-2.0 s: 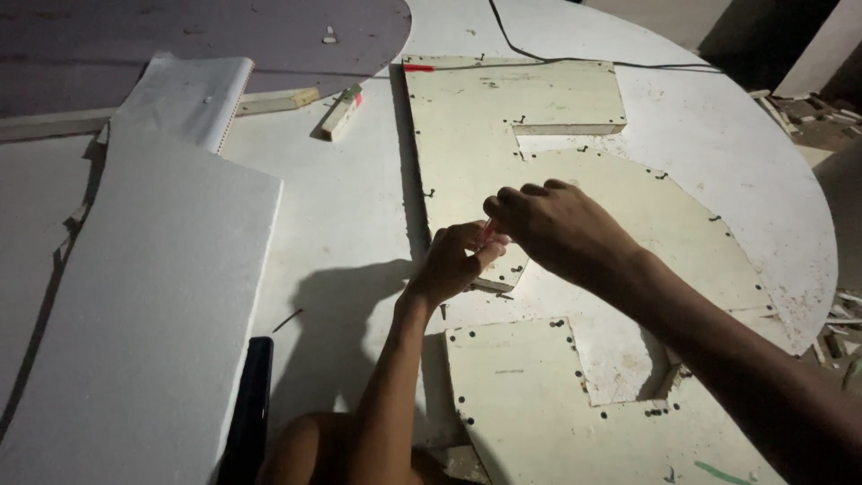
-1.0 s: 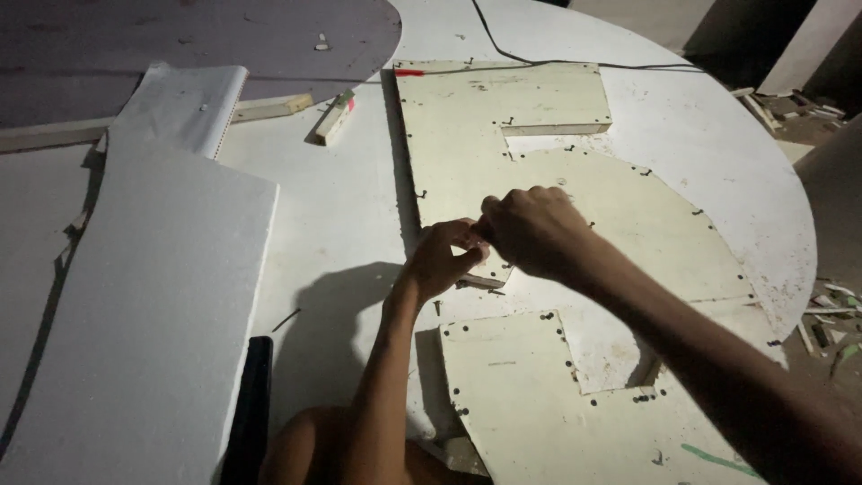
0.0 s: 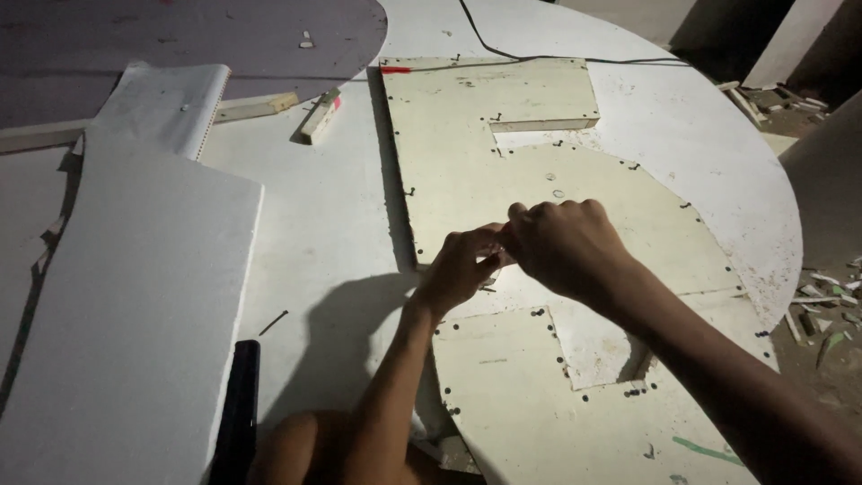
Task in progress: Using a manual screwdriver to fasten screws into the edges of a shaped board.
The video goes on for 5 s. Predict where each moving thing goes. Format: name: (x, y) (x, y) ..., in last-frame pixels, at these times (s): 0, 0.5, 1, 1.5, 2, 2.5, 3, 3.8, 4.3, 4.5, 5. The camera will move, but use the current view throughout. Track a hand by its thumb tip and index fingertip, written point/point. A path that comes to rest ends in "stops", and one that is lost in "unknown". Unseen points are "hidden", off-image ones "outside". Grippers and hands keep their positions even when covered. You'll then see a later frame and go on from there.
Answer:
red-handled screwdriver: (502, 236) (515, 231) (521, 238) (525, 235) (532, 231) (534, 231) (520, 228) (514, 225) (524, 236) (518, 223) (525, 234)
right hand: (516, 237)/(530, 233) (531, 230)/(545, 224) (536, 224)/(553, 229) (540, 226)/(527, 204) (556, 230)/(541, 217) (549, 225)/(549, 216) (538, 222)/(531, 208) (539, 214)/(522, 206) (533, 217)/(556, 224) (539, 220)/(525, 211) (532, 211)/(556, 221)

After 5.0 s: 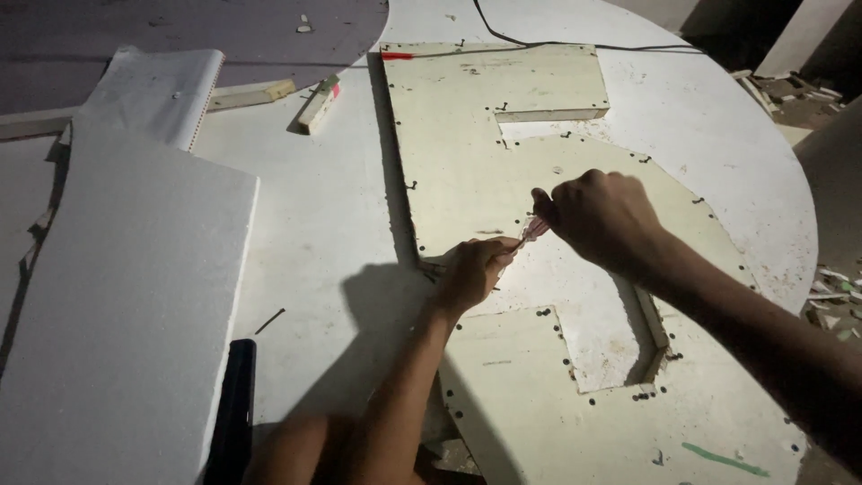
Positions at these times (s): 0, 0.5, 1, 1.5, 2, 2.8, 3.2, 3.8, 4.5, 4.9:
red-handled screwdriver: (533, 230) (541, 227) (540, 230) (545, 222) (528, 231) (514, 238) (521, 228) stops
right hand: (541, 207)/(566, 217) (558, 204)/(570, 204) (545, 224)/(555, 206) (551, 227)/(552, 203) (546, 233)/(540, 218) (513, 229)/(493, 211) (530, 222)/(515, 208) (530, 218)/(521, 205) (536, 220)/(543, 209) (537, 224)/(547, 214)

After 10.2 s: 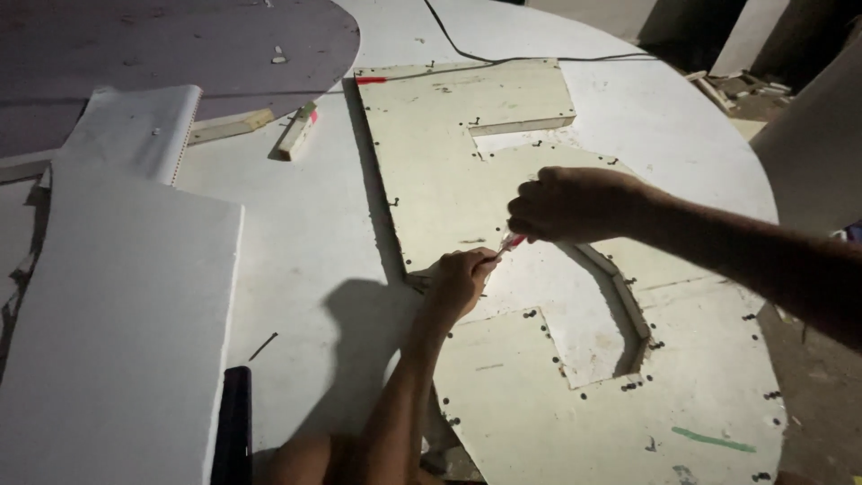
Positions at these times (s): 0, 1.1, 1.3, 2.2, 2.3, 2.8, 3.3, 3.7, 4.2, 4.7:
red-handled screwdriver: (512, 242) (509, 237) (505, 240) (505, 237) (505, 238) (510, 240) (509, 241) (506, 235) (506, 256) (508, 261)
right hand: (537, 237)/(526, 220) (511, 222)/(541, 218) (508, 223)/(534, 218) (516, 225)/(530, 215) (513, 230)/(527, 218) (529, 238)/(526, 221) (524, 241)/(530, 223) (514, 237)/(539, 223) (539, 237)/(542, 245) (535, 247)/(546, 254)

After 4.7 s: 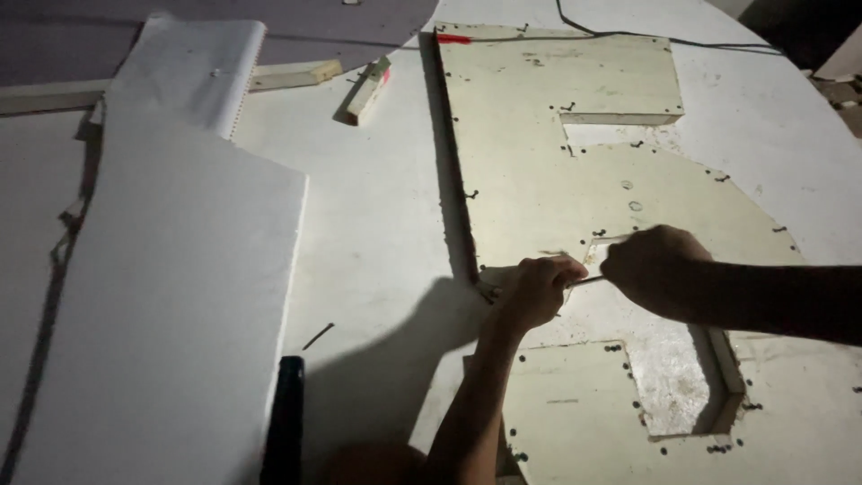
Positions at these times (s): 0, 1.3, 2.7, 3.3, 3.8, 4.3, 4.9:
red-handled screwdriver: (593, 279) (768, 335) (669, 218) (667, 209) (665, 203) (669, 204) (662, 219)
cream board shaped like a 5: (629, 205) (639, 183) (650, 193) stops
left hand: (568, 275)/(586, 273) (561, 306)/(545, 303) (600, 238)/(614, 245) (612, 239)/(625, 239) (620, 239)/(629, 235) stops
right hand: (629, 270)/(640, 280) (763, 356)/(782, 335) (654, 224)/(662, 211) (675, 217)/(668, 193) (683, 204)/(670, 184) (690, 201)/(677, 187) (676, 207)/(694, 214)

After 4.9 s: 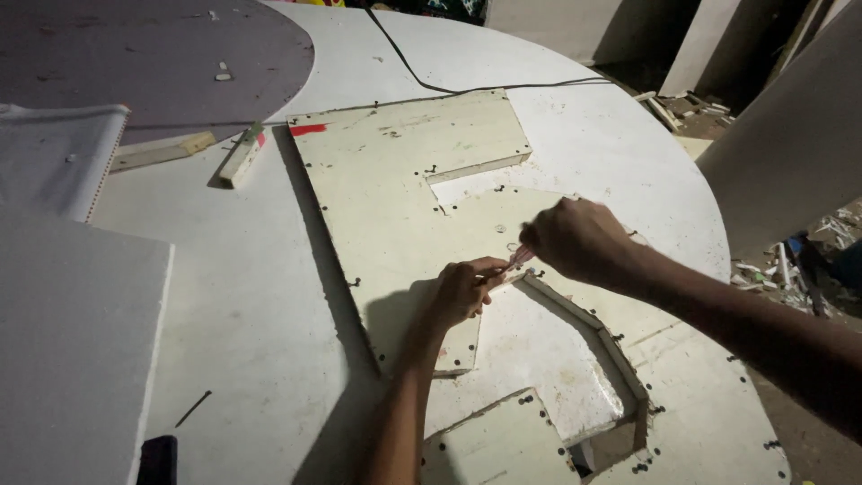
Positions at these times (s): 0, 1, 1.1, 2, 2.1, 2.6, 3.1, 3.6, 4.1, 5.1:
red-handled screwdriver: (520, 256) (528, 253) (524, 254) (536, 242) (532, 256) (527, 267) (526, 246) (520, 246) (518, 246) (507, 253)
right hand: (527, 244)/(545, 247) (536, 236)/(561, 248) (533, 258)/(539, 242) (545, 255)/(551, 230) (555, 255)/(542, 241) (551, 266)/(521, 249) (542, 253)/(527, 236) (545, 240)/(519, 226) (538, 243)/(519, 230) (508, 249)/(520, 242)

